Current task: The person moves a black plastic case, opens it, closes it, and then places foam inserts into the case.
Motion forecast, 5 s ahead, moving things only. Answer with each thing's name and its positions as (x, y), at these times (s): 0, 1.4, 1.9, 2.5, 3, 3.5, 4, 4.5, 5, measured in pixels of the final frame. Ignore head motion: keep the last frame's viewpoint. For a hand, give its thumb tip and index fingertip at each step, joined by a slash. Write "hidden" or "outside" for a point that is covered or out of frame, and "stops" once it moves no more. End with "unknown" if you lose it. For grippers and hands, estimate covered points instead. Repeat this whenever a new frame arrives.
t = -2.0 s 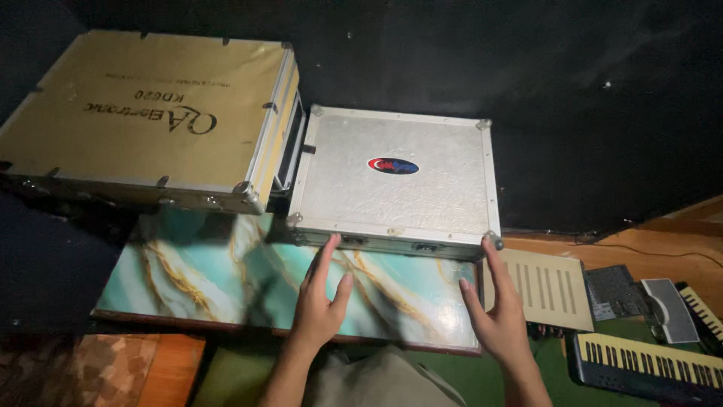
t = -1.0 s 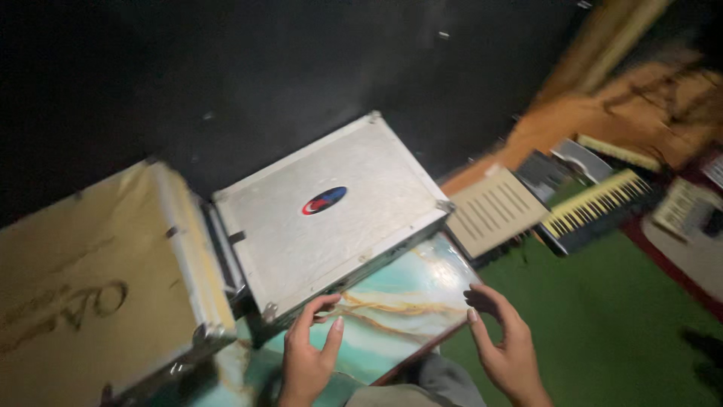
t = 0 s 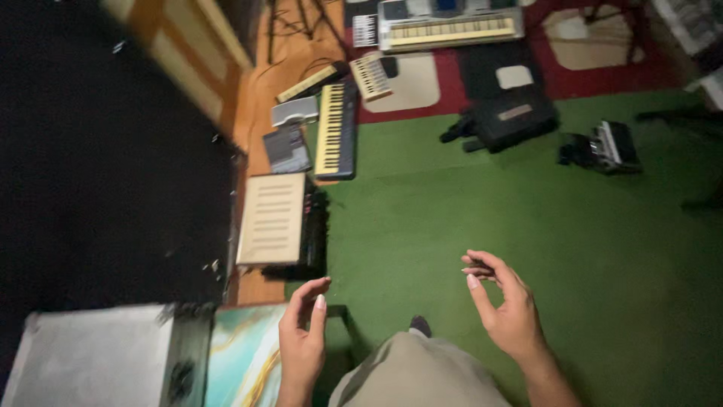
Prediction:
left hand: (321, 301)/(323, 284) (472, 112)/(475, 91) (516, 75)/(519, 57) (547, 47)/(548, 31) (565, 23)/(567, 8) outside outside outside outside
right hand: (473, 284)/(473, 257) (603, 152)/(616, 138) (634, 114)/(645, 101) (666, 78)/(676, 64) (675, 53)/(685, 42) (698, 10)/outside outside outside outside

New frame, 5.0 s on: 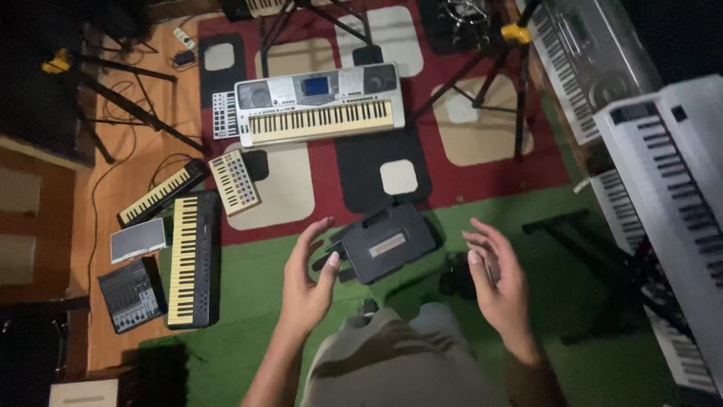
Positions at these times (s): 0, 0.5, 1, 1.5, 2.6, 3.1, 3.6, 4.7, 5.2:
black plastic microphone case: (386, 243) (386, 243) (386, 243) (386, 243) (385, 204) (389, 205) (398, 207) (394, 185) (391, 186)
left hand: (335, 256)/(326, 220) (380, 182)/(363, 154) (385, 149)/(368, 125) (365, 152)/(351, 138) (360, 201)/(348, 210) (357, 202)/(346, 212) (360, 190)/(348, 196) (351, 168)/(341, 166) (350, 156)/(339, 161)
right hand: (474, 254)/(477, 225) (496, 157)/(494, 134) (482, 120)/(480, 99) (449, 127)/(449, 109) (418, 157)/(425, 152) (422, 158)/(435, 164) (436, 160)/(439, 169) (461, 146)/(455, 163) (458, 137)/(462, 152)

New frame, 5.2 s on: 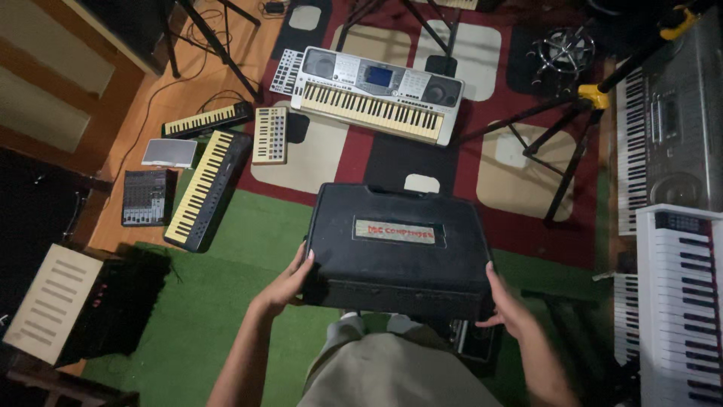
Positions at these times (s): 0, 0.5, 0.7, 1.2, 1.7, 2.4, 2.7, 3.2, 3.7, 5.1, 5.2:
black plastic microphone case: (395, 246) (398, 243) (398, 244) (382, 236) (356, 269) (206, 373) (155, 400) outside outside outside outside
left hand: (310, 253)/(304, 241) (314, 251)/(304, 237) (311, 256)/(299, 242) (289, 288)/(275, 249) (224, 398)/(184, 350) outside outside outside outside outside outside
right hand: (490, 263)/(493, 270) (494, 263)/(489, 266) (493, 261)/(496, 260) (488, 267)/(491, 244) (514, 280)/(498, 248) (354, 352)/(345, 292) (291, 334)/(278, 284) (166, 374)/(147, 339) outside outside outside

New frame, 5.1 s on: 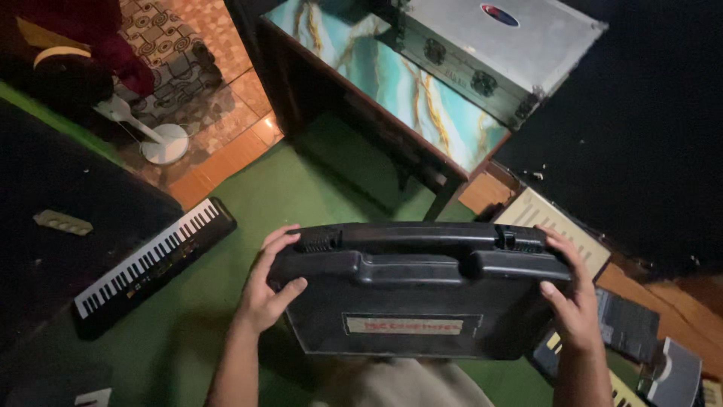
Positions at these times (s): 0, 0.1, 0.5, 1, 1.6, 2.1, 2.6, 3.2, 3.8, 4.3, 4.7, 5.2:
black plastic microphone case: (415, 292) (419, 265) (421, 181) (426, 100) (454, 59) (462, 57) (467, 56) (471, 71) (473, 66) (472, 62) (464, 59) (461, 48)
left hand: (308, 281)/(297, 237) (314, 259)/(302, 217) (333, 171)/(326, 134) (363, 70)/(374, 41) (400, 41)/(413, 10) (405, 43)/(423, 15) (452, 47)/(464, 27) (453, 26)/(454, 11) (432, 15)/(439, 9) (435, 6)/(440, 9) (443, 28)/(451, 20) (437, 32)/(446, 19)
right hand: (540, 284)/(549, 241) (533, 261)/(539, 219) (524, 181)/(528, 144) (504, 138)/(524, 109) (502, 106)/(534, 76) (494, 97)/(530, 75) (486, 72)/(510, 54) (539, 101)/(550, 95) (542, 98)/(558, 96) (542, 91)/(556, 86) (513, 77)/(530, 62) (491, 57)/(506, 46)

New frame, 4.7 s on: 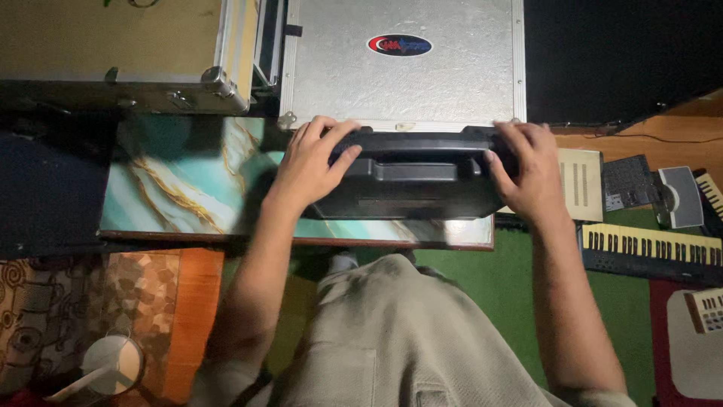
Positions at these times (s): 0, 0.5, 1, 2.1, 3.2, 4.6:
left hand: (355, 153)/(353, 129) (354, 169)/(350, 142) (344, 176)/(340, 148) (328, 191)/(327, 165) (356, 186)/(356, 153) (469, 182)/(469, 149)
right hand: (490, 157)/(498, 124) (456, 166)/(464, 135) (354, 173)/(351, 145) (361, 188)/(361, 158) (392, 185)/(392, 151) (493, 183)/(495, 150)

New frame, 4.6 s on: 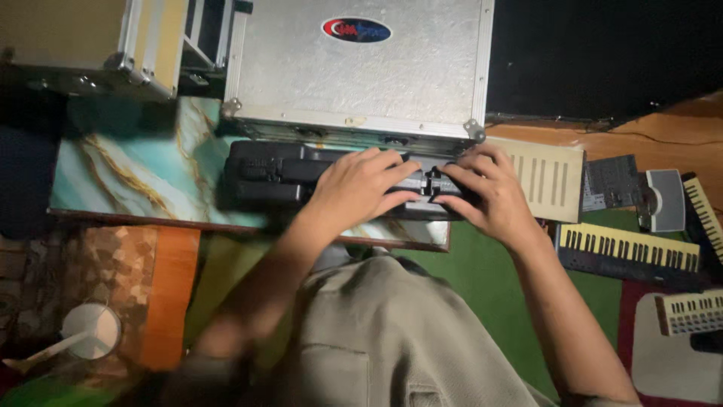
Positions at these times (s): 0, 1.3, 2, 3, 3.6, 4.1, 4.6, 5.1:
black plastic microphone case: (356, 184) (341, 196) (341, 203) (358, 212) (336, 230) (357, 161) (375, 92) (380, 66)
left hand: (413, 204)/(415, 169) (335, 217)/(336, 142) (273, 199)/(231, 153) (226, 191)/(254, 180) (131, 239)/(180, 174) (150, 162)/(185, 116) (189, 90)/(214, 60) (170, 52)/(220, 44)
right hand: (441, 204)/(445, 170) (382, 217)/(395, 156) (397, 217)/(413, 176) (493, 199)/(459, 194) (541, 296)/(532, 217) (561, 222)/(537, 167) (582, 111)/(537, 93) (581, 77)/(547, 61)

